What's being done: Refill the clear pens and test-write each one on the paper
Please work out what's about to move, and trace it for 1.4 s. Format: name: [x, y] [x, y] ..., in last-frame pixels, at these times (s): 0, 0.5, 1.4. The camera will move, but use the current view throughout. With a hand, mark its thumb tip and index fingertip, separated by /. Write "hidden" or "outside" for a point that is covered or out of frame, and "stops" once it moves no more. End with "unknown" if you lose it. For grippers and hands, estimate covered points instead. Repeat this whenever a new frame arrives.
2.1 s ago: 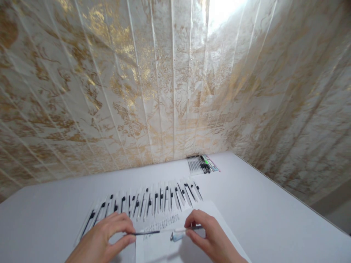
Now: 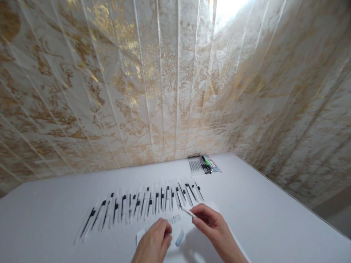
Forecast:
light blue pen barrel: [193, 216] [187, 226] [185, 222]
left hand: [166, 235]/[172, 236] [161, 213]/[160, 212] [165, 219]/[158, 216]
right hand: [193, 218]/[190, 218] [191, 229]/[187, 230] [189, 222]/[189, 214]

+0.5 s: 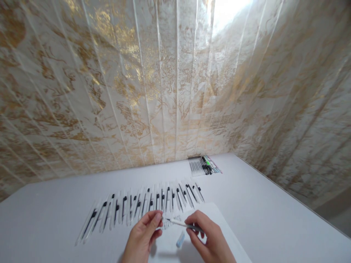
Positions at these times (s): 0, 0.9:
left hand: [162, 214]/[160, 213] [165, 220]/[158, 217]
right hand: [191, 230]/[187, 231] [190, 222]/[189, 215]

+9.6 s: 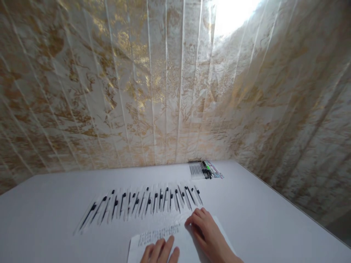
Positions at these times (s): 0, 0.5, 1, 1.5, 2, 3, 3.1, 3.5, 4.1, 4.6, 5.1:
clear pen with black end: [88, 218] [88, 218] [88, 218] [88, 218] [88, 218] [88, 218] [88, 218] [84, 214] [78, 207] [182, 230] [178, 231]
black ink refill: [87, 217] [87, 217] [87, 217] [87, 217] [87, 217] [87, 217] [87, 217] [85, 211] [83, 202] [195, 226] [201, 217]
right hand: [195, 226]/[187, 229] [194, 225]/[187, 229] [192, 224]/[188, 230] [191, 229]/[185, 233] [191, 230]/[185, 234] [192, 230]/[185, 233] [192, 230]/[185, 234] [192, 229]/[185, 234] [189, 225]/[184, 222] [201, 211]/[199, 221] [227, 206]/[218, 211]

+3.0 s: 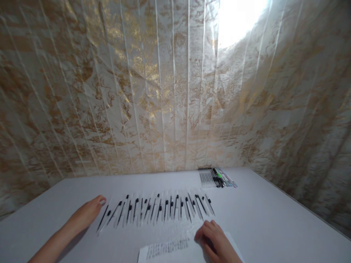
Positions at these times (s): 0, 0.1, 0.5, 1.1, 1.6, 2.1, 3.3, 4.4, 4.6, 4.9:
clear pen with black end: [105, 222] [105, 222] [103, 217] [100, 209] [194, 239] [189, 239] [192, 242] [191, 257] [189, 249] [184, 228]
black ink refill: [103, 218] [103, 218] [103, 213] [104, 204] [207, 235] [212, 225] hidden hidden hidden hidden
right hand: [204, 241]/[197, 244] [205, 241]/[198, 244] [204, 240]/[197, 244] [201, 235]/[196, 231] [213, 220]/[211, 231] [240, 216]/[230, 221] [204, 235]/[205, 235] unknown

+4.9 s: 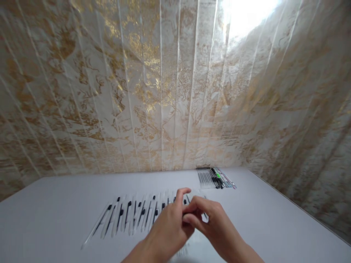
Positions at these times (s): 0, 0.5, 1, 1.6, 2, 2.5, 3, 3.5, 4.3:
clear pen with black end: [184, 241] [176, 205] [175, 211] [173, 203] [173, 207] [174, 208] [173, 205] [173, 203] [176, 203]
left hand: [191, 224]/[192, 194] [181, 211]/[181, 208] [176, 211]/[176, 236] [172, 208]/[169, 217] [176, 209]/[175, 227] [171, 216]/[171, 223] [171, 211]/[173, 217] [174, 208]/[174, 214] [175, 208]/[177, 211]
right hand: [184, 217]/[185, 223] [186, 194]/[193, 207] [189, 196]/[191, 207] [189, 190]/[197, 204] [186, 200]/[190, 206] [185, 196]/[197, 216] [186, 195]/[195, 212] [187, 194]/[193, 207] [188, 192]/[196, 209]

